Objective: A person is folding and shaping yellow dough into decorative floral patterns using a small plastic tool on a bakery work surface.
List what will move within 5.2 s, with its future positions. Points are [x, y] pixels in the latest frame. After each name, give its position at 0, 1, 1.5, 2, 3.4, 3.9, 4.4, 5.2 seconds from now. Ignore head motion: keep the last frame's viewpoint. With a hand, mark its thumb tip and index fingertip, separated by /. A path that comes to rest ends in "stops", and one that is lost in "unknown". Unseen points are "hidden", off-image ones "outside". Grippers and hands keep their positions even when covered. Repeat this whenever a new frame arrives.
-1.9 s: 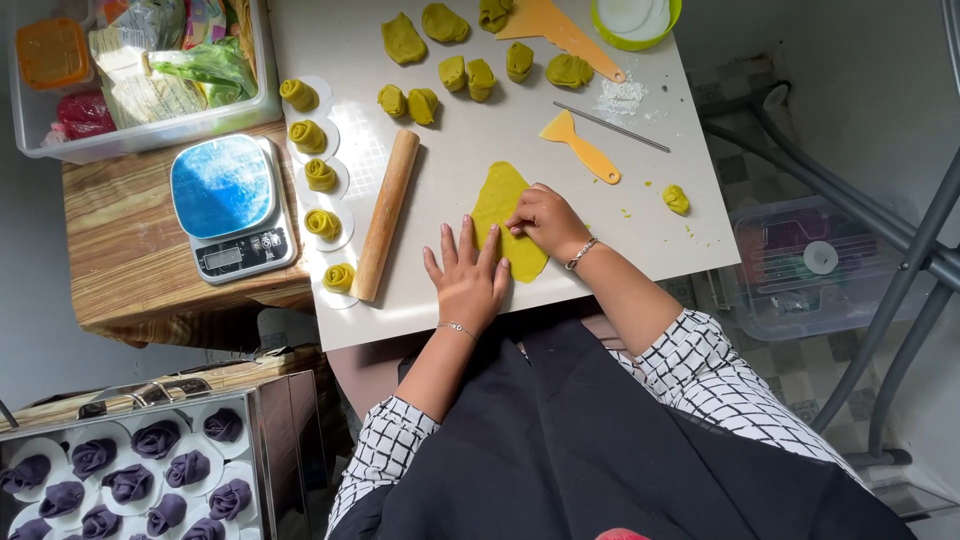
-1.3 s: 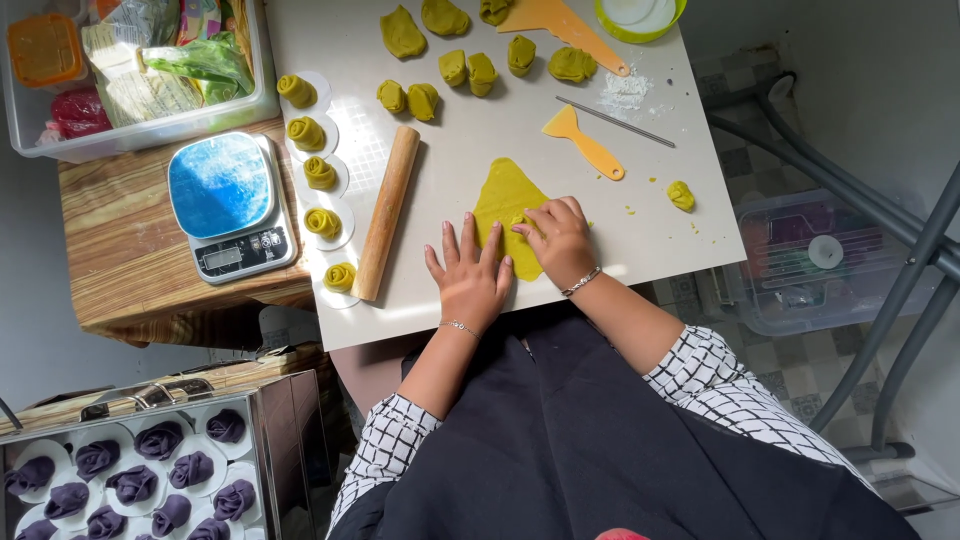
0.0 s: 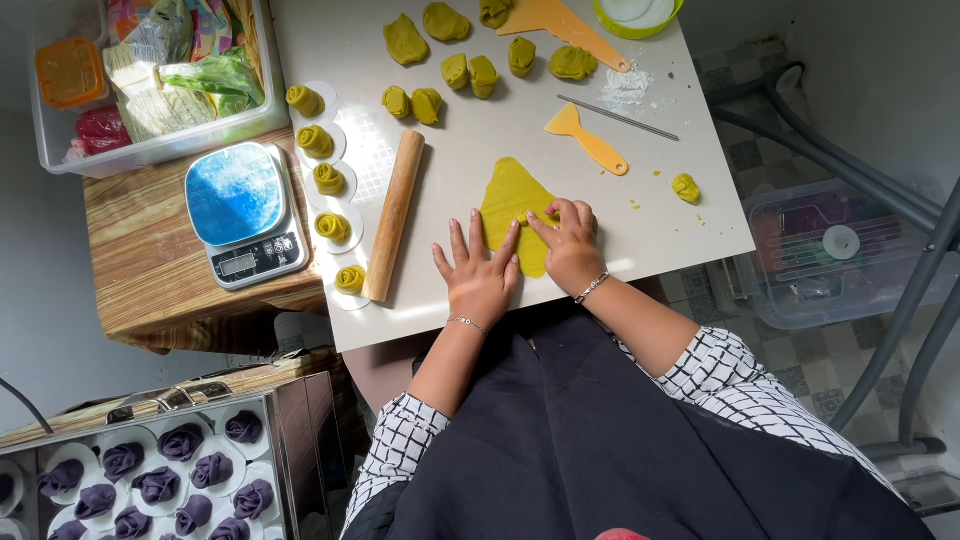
right hand: [557, 235]/[530, 217] [601, 224]/[626, 191] [595, 224]/[617, 195] [591, 224]/[614, 192] [584, 218]/[609, 180] [588, 218]/[612, 178] stops

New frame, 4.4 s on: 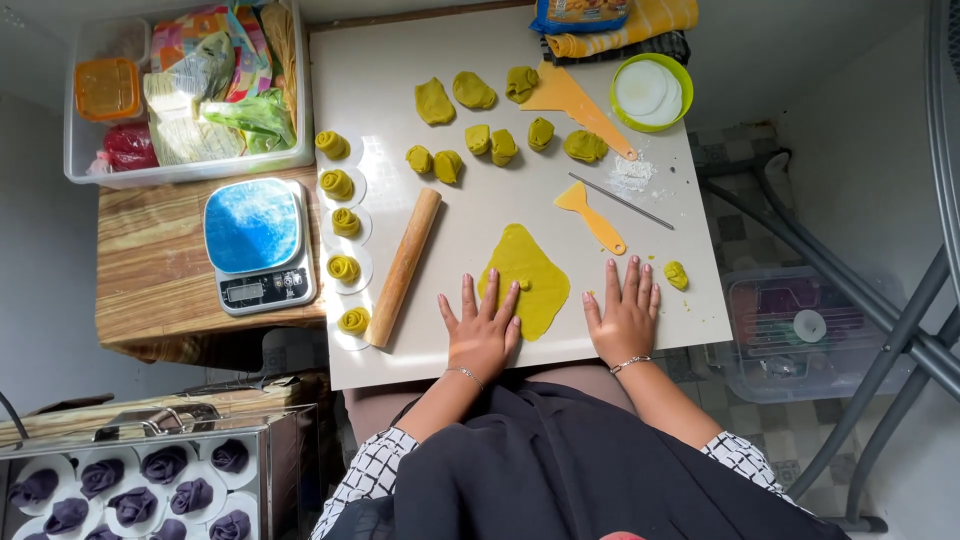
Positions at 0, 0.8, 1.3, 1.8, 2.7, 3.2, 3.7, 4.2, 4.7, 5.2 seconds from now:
small orange plastic scraper: [591, 218] [591, 218] [591, 214] [595, 232] [552, 274] [551, 274] [612, 265] [589, 254] [539, 251] [535, 254]
left hand: [516, 320]/[516, 284] [516, 321]/[515, 285] [509, 320]/[500, 284] [507, 323]/[498, 286] [516, 322]/[517, 289] [518, 323]/[519, 289] [507, 317]/[493, 282] [499, 317]/[475, 284] unknown
right hand: [586, 297]/[612, 263] [592, 296]/[615, 267] [603, 242]/[615, 226] [608, 248]/[616, 242] [555, 265]/[555, 271] [556, 267]/[556, 274] [623, 256]/[622, 265] [601, 251]/[609, 230] [544, 245]/[552, 229] [532, 259]/[540, 240]

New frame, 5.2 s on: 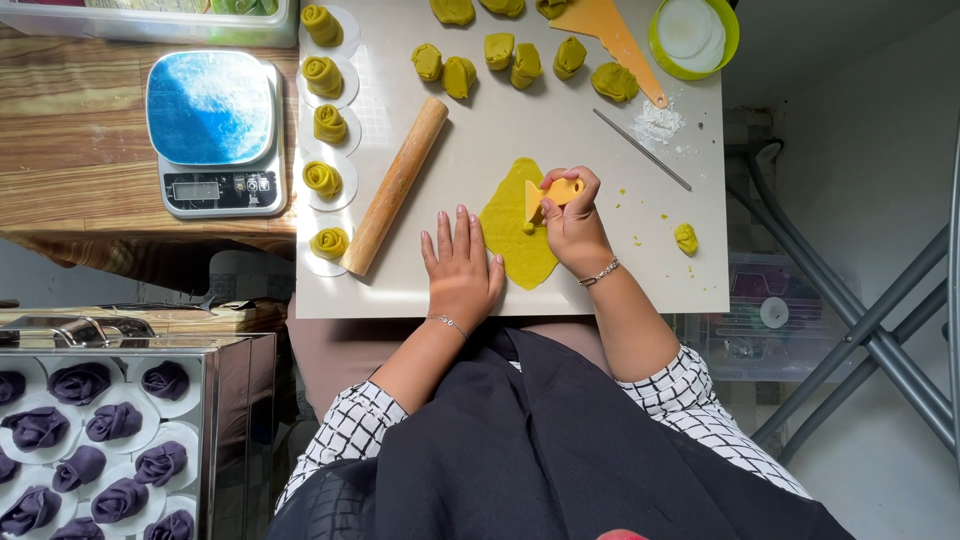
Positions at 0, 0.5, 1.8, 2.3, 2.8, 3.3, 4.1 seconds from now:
small orange plastic scraper: [552, 193] [549, 189] [528, 204] [524, 214] [506, 219] [498, 206] [562, 251]
left hand: [499, 260]/[475, 218] [500, 258]/[477, 218] [517, 265]/[462, 218] [516, 265]/[461, 218] [513, 263]/[461, 217] [498, 258]/[439, 217] [498, 259]/[481, 229]
right hand: [548, 198]/[563, 176] [547, 193]/[559, 172] [538, 201]/[536, 202] [538, 209]/[534, 212] [513, 212]/[511, 216] [514, 199]/[511, 202] [573, 244]/[567, 235]

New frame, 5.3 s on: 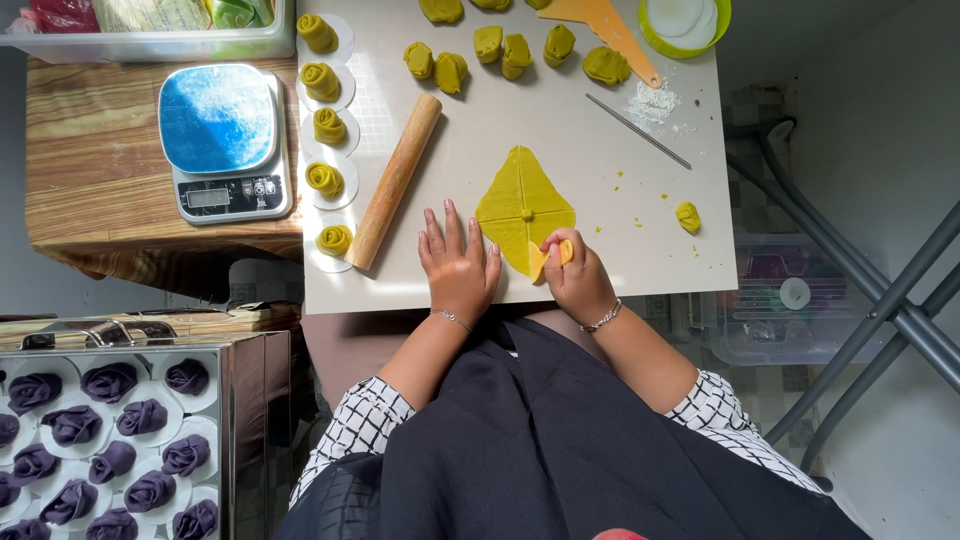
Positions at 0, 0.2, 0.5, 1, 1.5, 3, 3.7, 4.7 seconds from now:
small orange plastic scraper: [547, 256] [556, 290] [603, 281] [648, 230] [626, 235] [615, 236] [651, 215] [651, 215]
left hand: [494, 249]/[477, 222] [494, 248]/[477, 221] [492, 250]/[477, 225] [496, 246]/[480, 220] [489, 246]/[475, 222] [554, 256]/[540, 231] [549, 254]/[548, 242] [532, 252]/[535, 242]
right hand: [555, 248]/[552, 243] [562, 283]/[557, 278] [625, 268]/[614, 264] [672, 227]/[680, 219] [648, 235]/[655, 229] [639, 229]/[639, 223] [656, 211]/[677, 199] [570, 229]/[563, 227]

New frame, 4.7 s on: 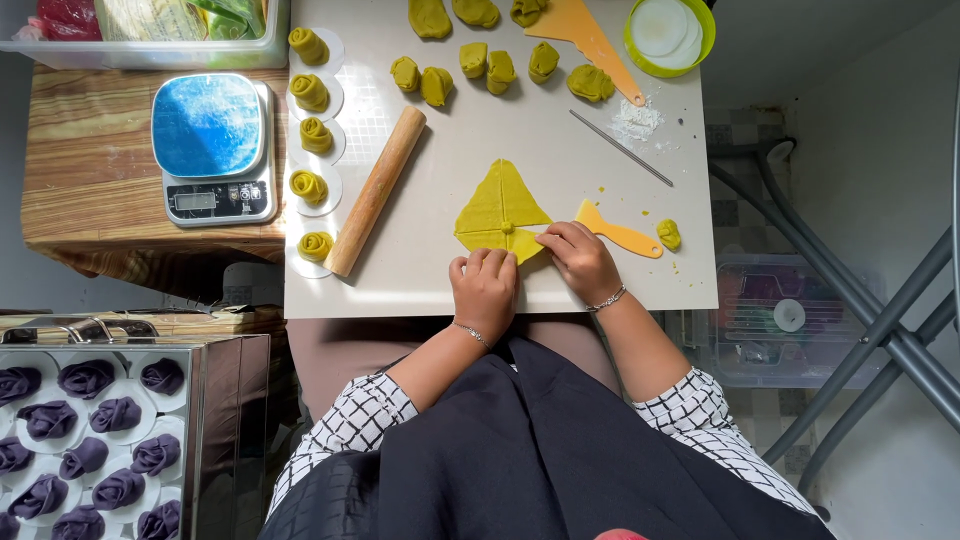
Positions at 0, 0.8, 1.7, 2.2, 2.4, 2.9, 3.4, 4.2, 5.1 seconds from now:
left hand: [509, 265]/[512, 255] [489, 235]/[494, 225] [493, 218]/[491, 203] [497, 231]/[505, 204] [501, 233]/[507, 203] [501, 232]/[508, 213] [499, 232]/[511, 204] [498, 228]/[504, 195] [496, 227]/[503, 201]
right hand: [547, 244]/[539, 241] [527, 205]/[523, 206] [526, 210]/[522, 201] [523, 214]/[520, 207] [523, 215]/[521, 207] [528, 210]/[529, 206] [533, 207]/[534, 204] [523, 206]/[529, 189] [516, 236]/[515, 206]

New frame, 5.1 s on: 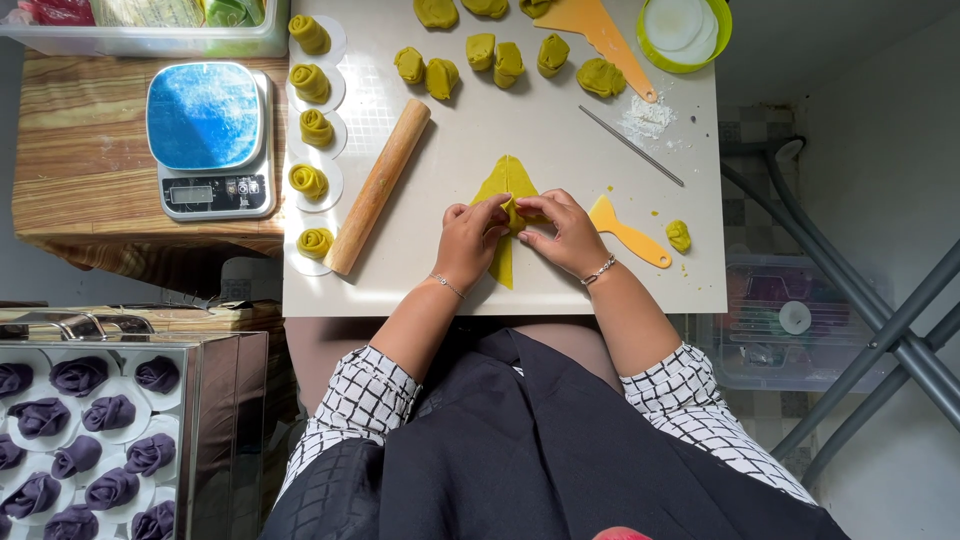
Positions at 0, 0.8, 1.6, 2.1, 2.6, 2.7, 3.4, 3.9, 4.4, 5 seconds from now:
left hand: [500, 226]/[508, 200] [504, 226]/[516, 186] [512, 228]/[513, 216] [509, 226]/[503, 218] [506, 235]/[505, 219] [508, 235]/[505, 219] [518, 244]/[512, 222] [508, 236]/[502, 222] [511, 237]/[501, 225] [519, 237]/[506, 221]
right hand: [521, 235]/[521, 204] [518, 231]/[517, 211] [520, 228]/[517, 215] [519, 222]/[516, 213] [517, 221]/[518, 212] [518, 220]/[517, 212] [518, 223]/[517, 212] [522, 215]/[517, 212] [516, 218]/[513, 210] [527, 213]/[520, 205]

